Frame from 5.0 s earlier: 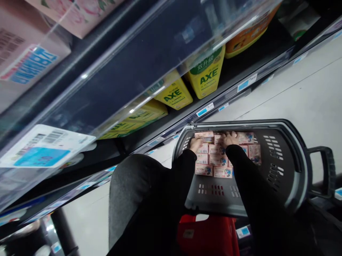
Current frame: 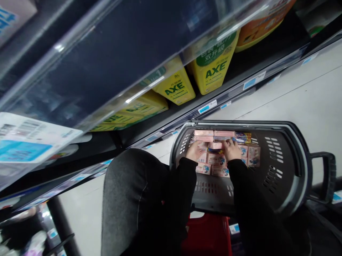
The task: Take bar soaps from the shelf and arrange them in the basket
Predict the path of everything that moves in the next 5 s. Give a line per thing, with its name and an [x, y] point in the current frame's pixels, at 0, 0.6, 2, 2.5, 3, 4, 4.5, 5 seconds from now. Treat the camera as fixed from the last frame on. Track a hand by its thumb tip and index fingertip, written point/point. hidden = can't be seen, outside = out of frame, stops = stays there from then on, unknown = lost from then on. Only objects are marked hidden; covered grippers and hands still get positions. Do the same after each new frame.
pink bar soap: [216, 146] [222, 139] stops
pink bar soap: [242, 151] [242, 151] [236, 150] [236, 151] [242, 135] [247, 135] stops
pink bar soap: [254, 156] [254, 156] [254, 156] [254, 156] [255, 154] [256, 150] [249, 150] [247, 140]
left hand: [203, 140]/[202, 141] [200, 133]/[199, 133] [198, 135]/[199, 135] [200, 138]/[200, 138] [208, 139]/[208, 141] [237, 160]/[236, 159] [245, 157]/[241, 149] [238, 147]/[237, 144]
right hand: [226, 148]/[223, 143] [227, 141]/[229, 135] [235, 153]/[236, 144] [239, 151]/[237, 146] [247, 137]/[245, 133] [247, 151]/[258, 151] [239, 155]/[246, 147] [252, 144]/[254, 141]

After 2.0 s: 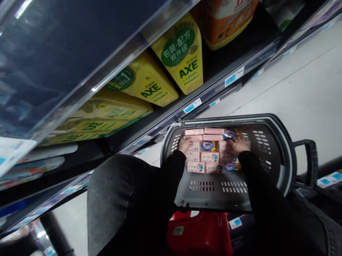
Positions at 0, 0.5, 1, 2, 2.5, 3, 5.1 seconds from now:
pink bar soap: [226, 146] [226, 147] [230, 131] [236, 131] stops
pink bar soap: [246, 145] [246, 145] [246, 145] [246, 144] [238, 145] [236, 136] [237, 138]
left hand: [190, 135]/[191, 135] [192, 138]/[191, 138] [199, 138]/[200, 140] [229, 156]/[228, 156] [235, 152]/[232, 145] [229, 143]/[228, 140] [192, 159]/[189, 154]
right hand: [227, 149]/[228, 140] [231, 147]/[229, 142] [237, 133]/[235, 129] [239, 146]/[250, 145] [230, 151]/[236, 143] [242, 139]/[245, 135] [200, 155]/[202, 153]

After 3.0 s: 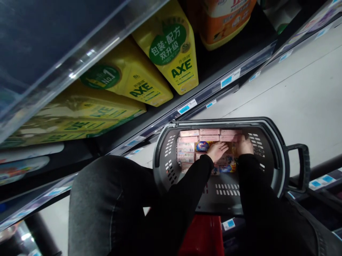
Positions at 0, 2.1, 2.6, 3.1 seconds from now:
pink bar soap: [185, 156] [184, 153] [183, 154] [188, 149]
left hand: [224, 145]/[222, 142] [186, 160]/[184, 155] [187, 159]/[180, 153] unknown
right hand: [237, 141]/[239, 137] [194, 156]/[196, 154] [191, 157]/[191, 154] [193, 153]/[198, 147]

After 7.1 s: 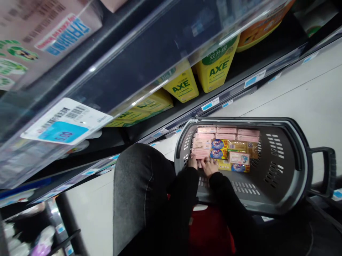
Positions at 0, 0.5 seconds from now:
right hand: [205, 166]/[202, 162] [208, 166]/[209, 161]

